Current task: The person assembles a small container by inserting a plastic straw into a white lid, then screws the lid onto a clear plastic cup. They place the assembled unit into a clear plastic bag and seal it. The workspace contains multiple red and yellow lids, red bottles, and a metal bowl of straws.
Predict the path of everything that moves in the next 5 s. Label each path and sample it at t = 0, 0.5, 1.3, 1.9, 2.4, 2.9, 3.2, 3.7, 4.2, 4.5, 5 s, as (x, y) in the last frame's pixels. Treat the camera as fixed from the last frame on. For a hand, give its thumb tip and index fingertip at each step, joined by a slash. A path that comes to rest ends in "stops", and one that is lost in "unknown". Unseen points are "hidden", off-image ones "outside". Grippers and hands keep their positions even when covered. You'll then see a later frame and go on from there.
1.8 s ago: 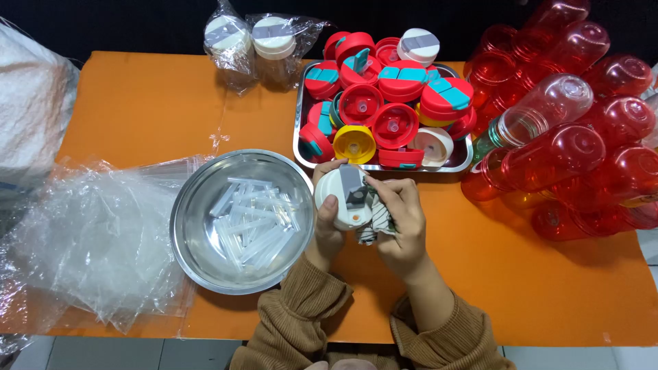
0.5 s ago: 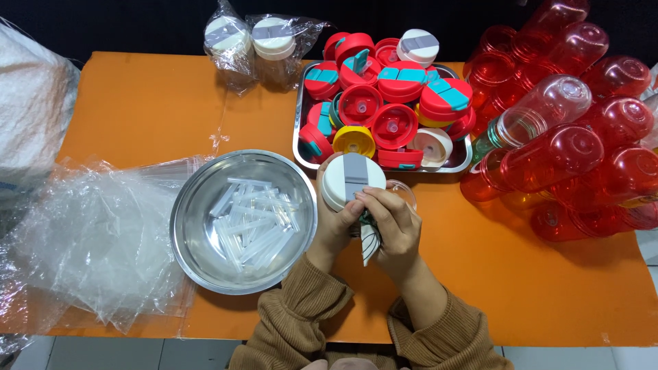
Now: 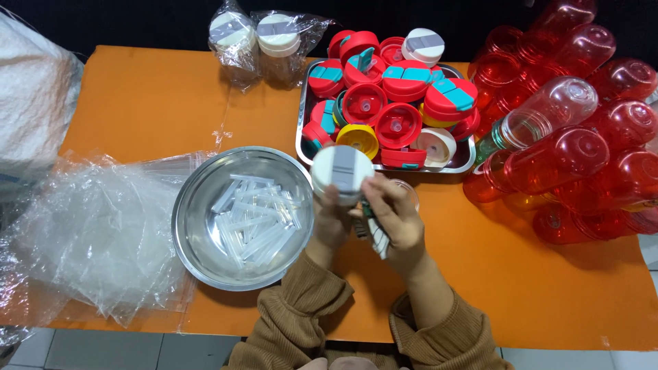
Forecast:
white lid with grey flip tab: (342, 174) (353, 184) (352, 181) (341, 183) (338, 182) (343, 183) (347, 187) (347, 180) (362, 199) (365, 204) (347, 189)
green and white patterned cloth: (375, 230) (399, 216) (377, 222) (380, 216) (379, 217) (382, 214) (376, 223) (380, 229) (412, 231) (418, 225) (387, 225)
left hand: (366, 191)/(327, 149) (310, 175)/(334, 145) (325, 181)/(340, 152) (304, 171)/(332, 144) (301, 163)/(334, 144) (315, 169)/(343, 149) (308, 164)/(345, 152) (338, 189)/(351, 164) (356, 216)/(363, 161) (348, 216)/(364, 164) (321, 191)/(355, 158)
right hand: (357, 204)/(361, 190) (382, 192)/(387, 192) (369, 212)/(361, 194) (373, 205)/(365, 186) (380, 205)/(369, 185) (390, 201)/(376, 178) (368, 215)/(358, 178) (361, 210)/(357, 179) (396, 208)/(380, 185) (410, 198)/(389, 175) (382, 218)/(395, 205)

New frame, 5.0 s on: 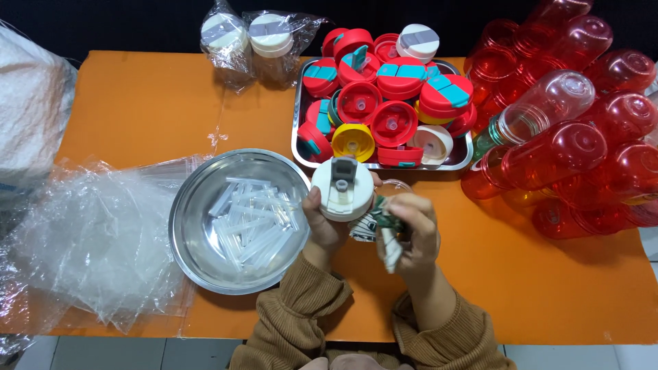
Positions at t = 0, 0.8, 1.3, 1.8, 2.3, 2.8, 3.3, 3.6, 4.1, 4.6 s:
green and white patterned cloth: (382, 226) (361, 224) (353, 231) (355, 236) (365, 229) (362, 226) (369, 221) (367, 222) (373, 219) (383, 215)
left hand: (317, 192)/(350, 158) (324, 200)/(337, 156) (316, 203)/(318, 154) (313, 198)/(322, 160) (321, 190)/(329, 157) (312, 193)/(321, 159) (346, 208)/(336, 158) (336, 205)/(332, 154) (322, 192)/(323, 143) (335, 200)/(341, 157)
right hand: (377, 219)/(390, 206) (362, 209)/(355, 199) (358, 225)/(336, 203) (360, 224)/(339, 204) (378, 227)/(349, 202) (376, 212)/(352, 198) (378, 220)/(360, 204) (372, 219)/(353, 208) (365, 208)/(354, 199) (375, 202)/(367, 191)

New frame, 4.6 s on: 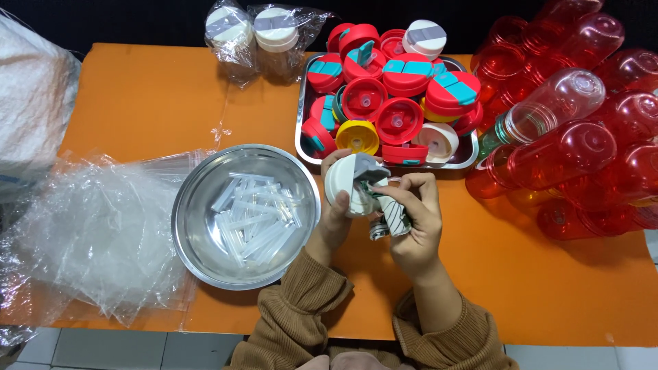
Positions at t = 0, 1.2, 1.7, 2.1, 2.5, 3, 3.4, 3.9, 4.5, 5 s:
green and white patterned cloth: (389, 213) (386, 196) (392, 197) (392, 198) (389, 196) (387, 193) (422, 206) (420, 208) (395, 222) (368, 225)
left hand: (340, 197)/(346, 154) (375, 209)/(345, 159) (383, 210)/(349, 157) (375, 207)/(344, 158) (371, 209)/(341, 158) (371, 206)/(338, 157) (371, 207)/(340, 157) (371, 210)/(346, 161) (338, 226)/(345, 156) (358, 197)/(339, 157)
right hand: (380, 200)/(373, 189) (371, 204)/(370, 186) (376, 202)/(375, 184) (387, 196)/(384, 179) (382, 190)/(380, 177) (374, 192)/(384, 171) (422, 196)/(416, 168) (388, 194)/(393, 173) (361, 207)/(366, 196) (353, 205)/(352, 190)

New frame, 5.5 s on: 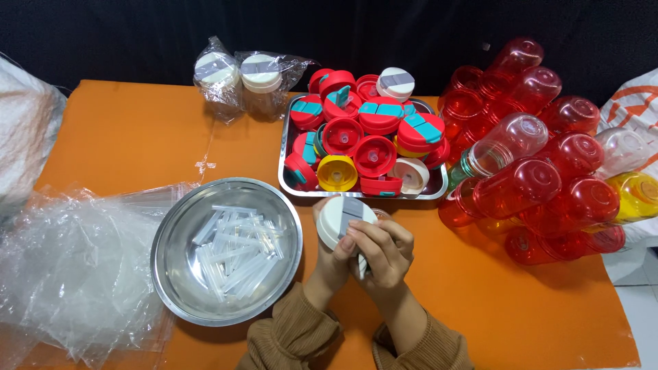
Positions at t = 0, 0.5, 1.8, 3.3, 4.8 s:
white lid with grey flip tab: (345, 223) (353, 229) (339, 207) (334, 206) (320, 201)
green and white patterned cloth: (362, 265) (368, 274) (351, 249) (338, 244) (417, 287)
left hand: (347, 236)/(335, 200) (360, 245)/(349, 209) (331, 240)/(315, 193) (315, 230)/(320, 191) (287, 199)/(318, 187)
right hand: (348, 236)/(347, 230) (358, 247)/(357, 240) (354, 253)/(344, 230) (336, 246)/(337, 225) (388, 258)/(396, 267)

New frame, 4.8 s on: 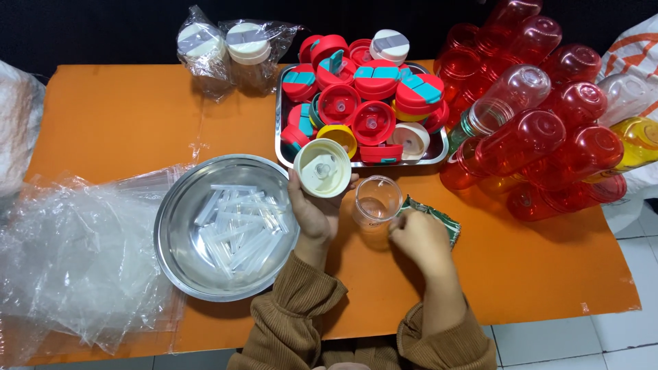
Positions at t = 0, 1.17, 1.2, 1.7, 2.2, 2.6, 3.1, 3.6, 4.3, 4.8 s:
white lid with grey flip tab: (323, 169) (342, 185) (342, 185) (340, 189) (344, 191) (343, 192) (346, 190) (337, 181) (349, 189) (339, 185)
translucent plastic straw: hidden (384, 198) (384, 198) (383, 197) (388, 194) (386, 195) (392, 194) (369, 177) (390, 194) (367, 183)
left hand: (289, 169)/(319, 156) (332, 193)/(331, 152) (332, 193)/(332, 152) (324, 194)/(328, 153) (324, 196)/(330, 160) (326, 196)/(332, 159) (336, 196)/(334, 156) (315, 176)/(335, 161) (338, 190)/(341, 157) (305, 180)/(342, 166)
right hand: (392, 224)/(401, 232) (372, 194)/(374, 188) (373, 194)/(373, 189) (373, 194)/(372, 191) (377, 189)/(376, 188) (375, 189)/(376, 188) (403, 196)/(393, 171) (386, 194)/(387, 180) (379, 195)/(391, 190) (401, 197)/(404, 174)

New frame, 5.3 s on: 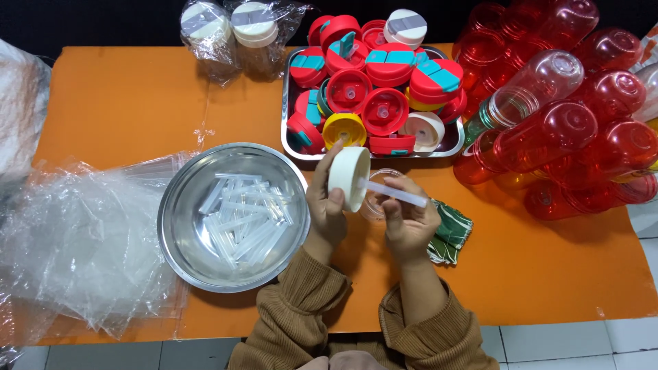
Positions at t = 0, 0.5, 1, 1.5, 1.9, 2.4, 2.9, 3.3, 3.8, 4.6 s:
white lid with grey flip tab: (350, 179) (346, 179) (337, 178) (386, 191) (450, 163) (436, 167) (402, 177) (403, 192) (407, 190) (416, 212)
clear plastic cup: (383, 197) (383, 197) (383, 197) (386, 196) (387, 195) (373, 171) (375, 192) (377, 221) (380, 213) (387, 248)
translucent plastic straw: (395, 192) (392, 193) (354, 195) (391, 195) (445, 135) (392, 160) hidden hidden hidden hidden
left hand: (332, 189)/(333, 143) (335, 196)/(336, 142) (298, 172)/(312, 145) (331, 172)/(363, 164) (394, 238)/(385, 153) (391, 196)/(356, 136) (395, 210)/(378, 152) (389, 219)/(393, 187) (397, 227)/(390, 172) (388, 228)/(412, 216)
right hand: (388, 206)/(387, 183) (389, 192)/(382, 186) (389, 194)/(400, 167) (359, 231)/(408, 156) (429, 178)/(489, 155) (398, 193)/(463, 150) (373, 208)/(404, 159) (388, 221)/(399, 176) (415, 227)/(407, 180) (416, 246)/(409, 208)

